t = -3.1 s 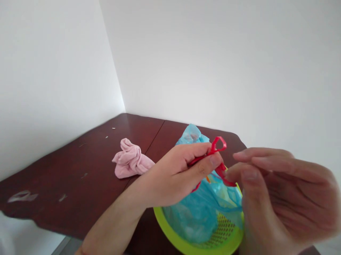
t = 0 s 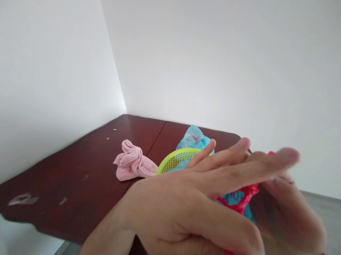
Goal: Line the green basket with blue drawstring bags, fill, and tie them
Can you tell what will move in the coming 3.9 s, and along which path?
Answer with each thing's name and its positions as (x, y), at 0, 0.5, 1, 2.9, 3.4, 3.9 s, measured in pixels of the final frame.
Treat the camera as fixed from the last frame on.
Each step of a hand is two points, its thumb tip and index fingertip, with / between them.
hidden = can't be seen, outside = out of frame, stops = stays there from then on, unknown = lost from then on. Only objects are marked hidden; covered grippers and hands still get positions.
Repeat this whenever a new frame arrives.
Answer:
blue plastic bag with red drawstring: (232, 202) (212, 204) (215, 200) hidden (235, 149) (234, 150)
left hand: outside (201, 174)/(210, 182) (226, 220)/(194, 188) (204, 147)/(200, 139) (194, 135)/(191, 135) (158, 158)/(153, 145)

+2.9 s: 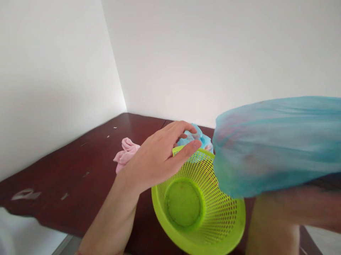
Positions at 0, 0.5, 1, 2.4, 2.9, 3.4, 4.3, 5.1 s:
blue plastic bag with red drawstring: hidden (230, 147) (234, 153) stops
pink cloth: (126, 154) (126, 154) (132, 160) (161, 130) (191, 164) (198, 161) (192, 158) (169, 196)
green plastic basket: (197, 202) (197, 202) (197, 202) (197, 202) (197, 202) (197, 202) (185, 206) (189, 203)
left hand: (200, 144)/(197, 136) (191, 132)/(189, 133) (157, 156)/(153, 143) (160, 131)/(164, 123) (202, 167)/(217, 151) (205, 163)/(204, 121) (156, 167)/(167, 164) (156, 177)/(163, 156)

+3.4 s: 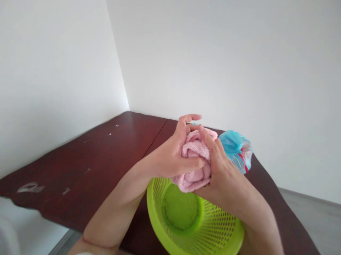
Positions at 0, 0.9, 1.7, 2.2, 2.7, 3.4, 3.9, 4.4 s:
pink cloth: (194, 161) (184, 157) (168, 187) (184, 214) (180, 193) (177, 186) hidden hidden
green plastic basket: (193, 212) (183, 207) (186, 204) (188, 208) (183, 208) (180, 210) (183, 208) (186, 205)
left hand: (203, 164)/(203, 121) (154, 167)/(165, 163) (154, 176)/(162, 155) (155, 174)/(165, 157) (158, 178)/(163, 155) (158, 179)/(166, 155) (154, 178)/(162, 153) (156, 176)/(163, 152)
right hand: (189, 181)/(197, 131) (187, 172)/(187, 149) (167, 190)/(157, 173) (195, 222)/(175, 202) (186, 177)/(172, 178) (180, 184)/(168, 180) unknown

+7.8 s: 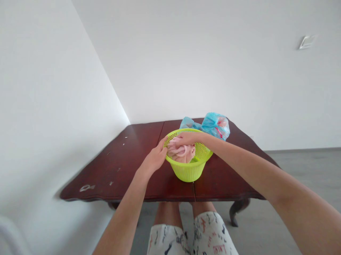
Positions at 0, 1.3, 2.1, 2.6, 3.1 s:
blue plastic bag with red drawstring: (216, 126) (216, 126) (216, 126) (220, 130) (223, 134)
pink cloth: (181, 150) (138, 157) (147, 157) (144, 155) (142, 156)
green plastic basket: (188, 157) (189, 149) stops
left hand: (166, 148)/(168, 138) (128, 170)/(129, 155) (144, 163)/(146, 156) (141, 163)/(143, 157) (139, 163)/(141, 158)
right hand: (175, 146)/(179, 144) (168, 195)/(159, 181) (222, 157)/(221, 148) unknown

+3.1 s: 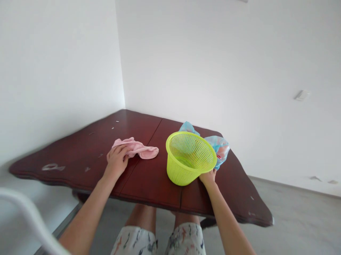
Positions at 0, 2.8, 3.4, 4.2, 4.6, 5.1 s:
blue plastic bag with red drawstring: (219, 150) (234, 184) (227, 192) (227, 190) (227, 190) (228, 192)
left hand: (126, 155)/(130, 150) (153, 214)/(156, 221) (201, 186)/(202, 194) (205, 189)/(200, 192) (191, 192)/(198, 199) (192, 195)/(197, 196)
right hand: (200, 168)/(203, 163) (239, 206)/(233, 197) (221, 208)/(215, 211) (203, 209)/(203, 193) (213, 204)/(201, 198) (241, 203)/(238, 222)

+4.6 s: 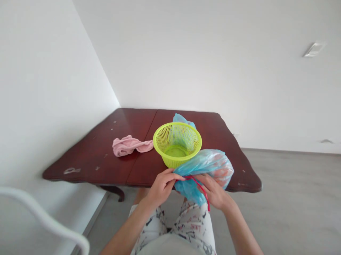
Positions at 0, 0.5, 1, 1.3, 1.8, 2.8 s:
left hand: (177, 176)/(184, 180) (179, 178)/(185, 178) (192, 180)/(188, 183) (188, 179)/(191, 178) (173, 180)/(178, 179) (180, 173)/(181, 177)
right hand: (196, 183)/(188, 179) (215, 181)/(214, 195) (195, 175)/(198, 176) (199, 173)/(200, 164) (222, 170)/(221, 164) (240, 164)/(238, 172)

